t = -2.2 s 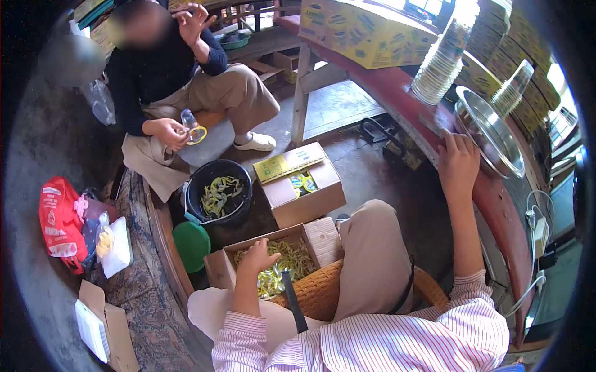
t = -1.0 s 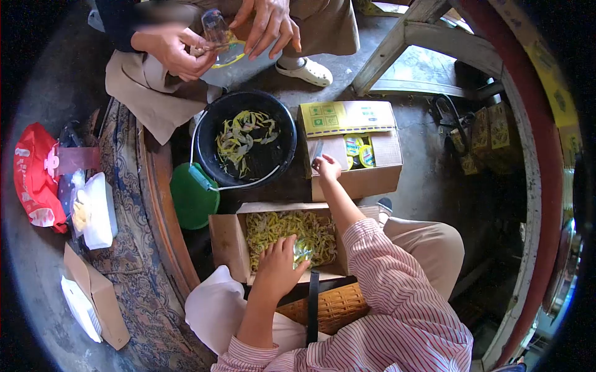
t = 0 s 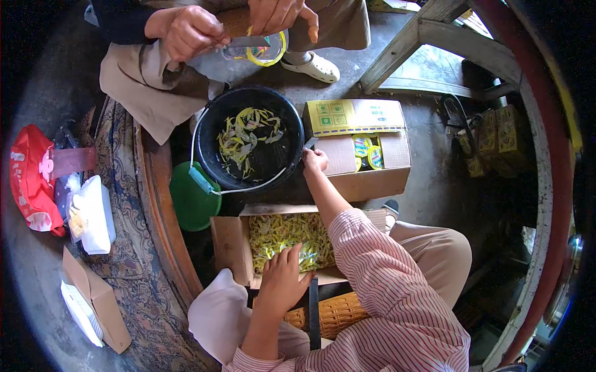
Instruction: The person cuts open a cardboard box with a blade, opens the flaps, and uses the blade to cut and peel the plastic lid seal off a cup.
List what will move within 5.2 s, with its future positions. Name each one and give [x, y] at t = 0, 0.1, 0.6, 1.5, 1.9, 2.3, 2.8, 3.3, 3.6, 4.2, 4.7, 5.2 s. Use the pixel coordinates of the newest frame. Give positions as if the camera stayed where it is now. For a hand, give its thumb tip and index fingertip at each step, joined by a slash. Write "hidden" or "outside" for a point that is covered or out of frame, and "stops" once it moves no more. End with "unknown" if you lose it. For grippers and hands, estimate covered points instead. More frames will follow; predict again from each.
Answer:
small metal blade: [310, 144] [310, 145] [309, 139] [329, 181] [343, 204] [357, 234] [357, 240] stops
plastic cup with yellow lemon lid: [305, 259] [305, 258] [304, 256] [310, 263] [310, 267] [309, 271] [308, 266] [298, 253] [293, 246] [293, 236] [294, 235] [295, 243]
right hand: [301, 148]/[307, 152] [300, 151]/[307, 155] [300, 147]/[307, 149] [334, 186]/[343, 187] [349, 209]/[356, 206] [360, 239]/[367, 236] [366, 204]/[372, 207] [360, 120]/[361, 124] [354, 99]/[374, 96] [344, 91]/[363, 73] [365, 120]/[348, 100] [360, 124]/[349, 110]

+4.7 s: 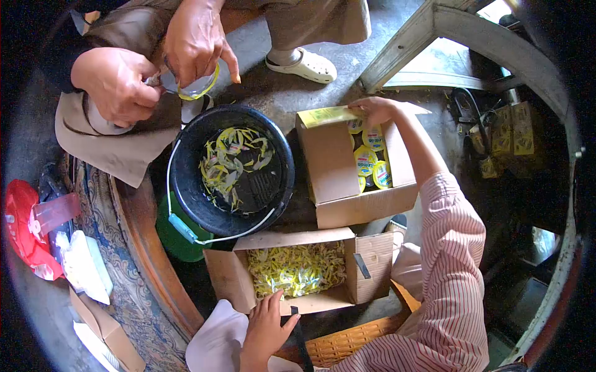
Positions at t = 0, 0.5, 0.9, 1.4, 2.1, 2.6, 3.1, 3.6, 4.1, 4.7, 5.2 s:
cardboard box of lemon drink cups: [358, 165] [363, 169] [357, 171] [355, 164] [355, 165] [356, 166] [361, 162] [364, 168] [367, 168] [378, 151] [373, 149]
plastic cup with yellow lemon lid: [289, 286] [290, 294] [288, 295] [290, 287] [290, 282] [290, 279] [298, 304] [307, 313] stops
left hand: [297, 316]/[278, 292] [299, 322]/[280, 297] [297, 322]/[278, 296] [299, 317]/[280, 293] [298, 312]/[277, 288] [300, 310]/[279, 286] [305, 322]/[286, 296] [314, 326]/[296, 301] [307, 326]/[288, 302] [315, 327]/[298, 302] [309, 328]/[291, 305]
right hand: [369, 134]/[348, 108] [363, 138]/[349, 121] [366, 110]/[356, 92] [329, 81]/[340, 80] [318, 93]/[326, 75] [327, 115]/[337, 116] [348, 178]/[365, 171] [320, 203]/[316, 174] [325, 197]/[318, 176] [370, 219]/[371, 215] [382, 176]/[385, 158]

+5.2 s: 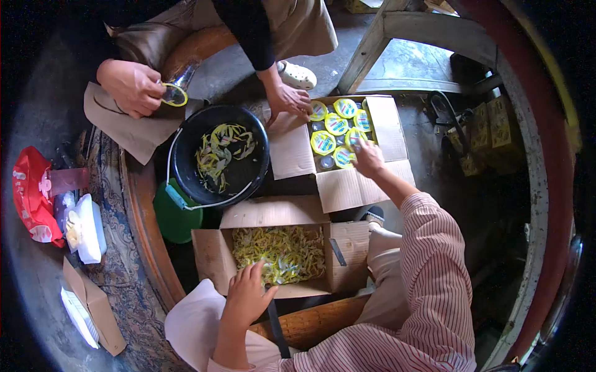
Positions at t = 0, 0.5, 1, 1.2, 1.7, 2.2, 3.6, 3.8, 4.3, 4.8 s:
small metal blade: [337, 252] [337, 252] [337, 252] [337, 252] [337, 252] [337, 252] [338, 244] [338, 240] [327, 249] [233, 307]
cardboard box of lemon drink cups: [342, 140] [346, 140] [352, 143] [349, 142] [337, 141] [338, 138] [331, 168] stops
plastic cup with yellow lemon lid: [271, 272] [271, 259] [273, 256] [273, 256] [279, 259] [276, 277] [225, 305] [229, 303] [226, 298] [222, 321]
left hand: [275, 288]/[259, 263] [276, 277]/[260, 255] [276, 274]/[262, 253] [277, 276]/[263, 256] [283, 279]/[270, 254] [281, 293]/[265, 267] [252, 314]/[227, 295] [256, 313]/[228, 293] [252, 307]/[222, 290] [251, 328]/[210, 312]
right hand: [350, 163]/[353, 147] [387, 153]/[403, 138] [409, 147]/[416, 140] [399, 147]/[400, 149] [385, 151]/[392, 137] [375, 153]/[397, 133] [337, 254]/[347, 252] [338, 249]/[347, 247] [324, 252]/[331, 244] [260, 325]/[245, 312]

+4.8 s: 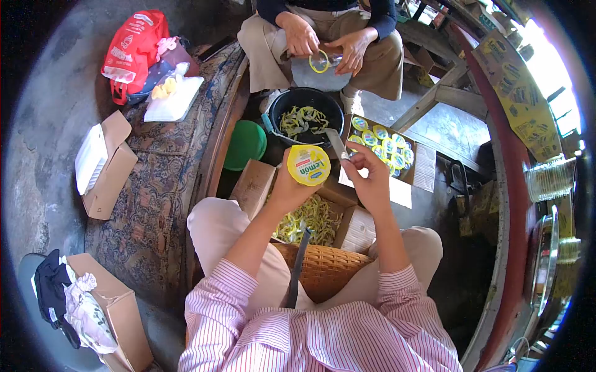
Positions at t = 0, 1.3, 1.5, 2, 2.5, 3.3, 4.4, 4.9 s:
small metal blade: [337, 145] [325, 146] [325, 147] [325, 149] [326, 149] [327, 154] [337, 166] [338, 167]
plastic cup with yellow lemon lid: [308, 166] [321, 153] [321, 154] [322, 155] [323, 157] [319, 151] [331, 172] [331, 172]
left hand: [323, 181]/[309, 152] [334, 167]/[320, 144] [334, 168]/[320, 144] [335, 171]/[323, 143] [334, 173]/[324, 147] [330, 166]/[317, 142] [335, 196]/[335, 156] [335, 196]/[336, 159]
right hand: [344, 165]/[347, 146] [339, 168]/[332, 150] [339, 168]/[333, 152] [340, 171]/[333, 156] [340, 170]/[334, 155] [343, 172]/[336, 159] [362, 176]/[347, 167] [358, 177]/[339, 169]

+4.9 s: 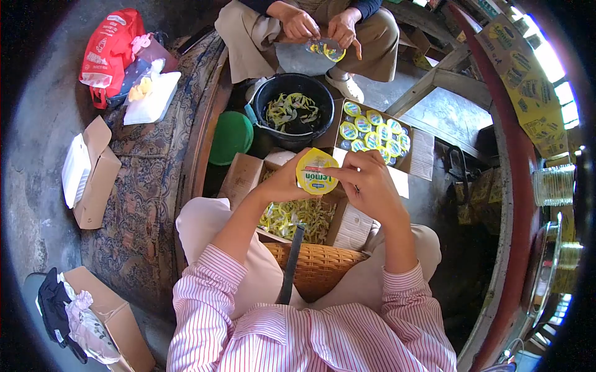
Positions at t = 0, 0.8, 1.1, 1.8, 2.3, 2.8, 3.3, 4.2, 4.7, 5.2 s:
small metal blade: [322, 170] [320, 171] [320, 170] [322, 170] [327, 170] [340, 167] [372, 146] [390, 131] stops
plastic cup with yellow lemon lid: [317, 172] [318, 173] [319, 172] [317, 170] [316, 169] [312, 166] [294, 134] [292, 120] [297, 125] [299, 124]
left hand: [321, 199]/[322, 157] [322, 200]/[325, 160] [322, 203]/[324, 153] [322, 199]/[323, 152] [320, 197]/[319, 149] [317, 192]/[315, 146] [306, 149]/[292, 124] [301, 131]/[277, 111] [294, 133]/[289, 114] [295, 132]/[292, 118]
right hand: [345, 180]/[323, 173] [346, 180]/[326, 173] [348, 179]/[326, 172] [351, 177]/[334, 171] [358, 175]/[342, 171] [371, 173]/[356, 166] [396, 163]/[388, 149] [407, 152]/[403, 137] stops

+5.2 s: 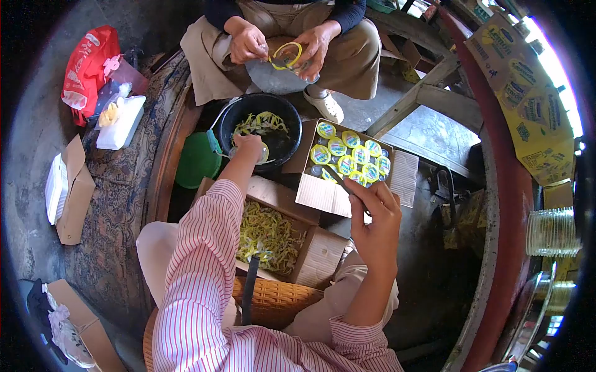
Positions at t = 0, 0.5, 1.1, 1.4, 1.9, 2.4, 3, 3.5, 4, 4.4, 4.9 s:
small metal blade: [336, 178] [335, 179] [339, 183] [336, 183] [337, 185] [347, 194] [333, 173] [263, 237] [252, 256] [252, 254] [259, 251]
plastic cup with yellow lemon lid: [260, 152] [261, 152] [264, 154] [244, 142] [238, 147] [255, 138] [232, 174] [211, 246] [227, 241] [229, 251] [238, 249]
left hand: [254, 160]/[254, 144] [254, 160]/[255, 146] [254, 158]/[256, 148] [261, 137]/[262, 127] [249, 154]/[249, 144] [256, 147]/[248, 131] [237, 186]/[222, 156] [232, 264]/[198, 236] [245, 262]/[226, 234] [246, 271]/[245, 254] [250, 266]/[249, 251]
right hand: [354, 199]/[350, 182] [353, 201]/[350, 183] [355, 204]/[351, 185] [353, 203]/[349, 186] [353, 206]/[351, 187] [356, 208]/[353, 190] [333, 206]/[337, 183] [262, 255]/[267, 250] [255, 272]/[260, 272] [259, 271]/[262, 270] [263, 265]/[263, 264]

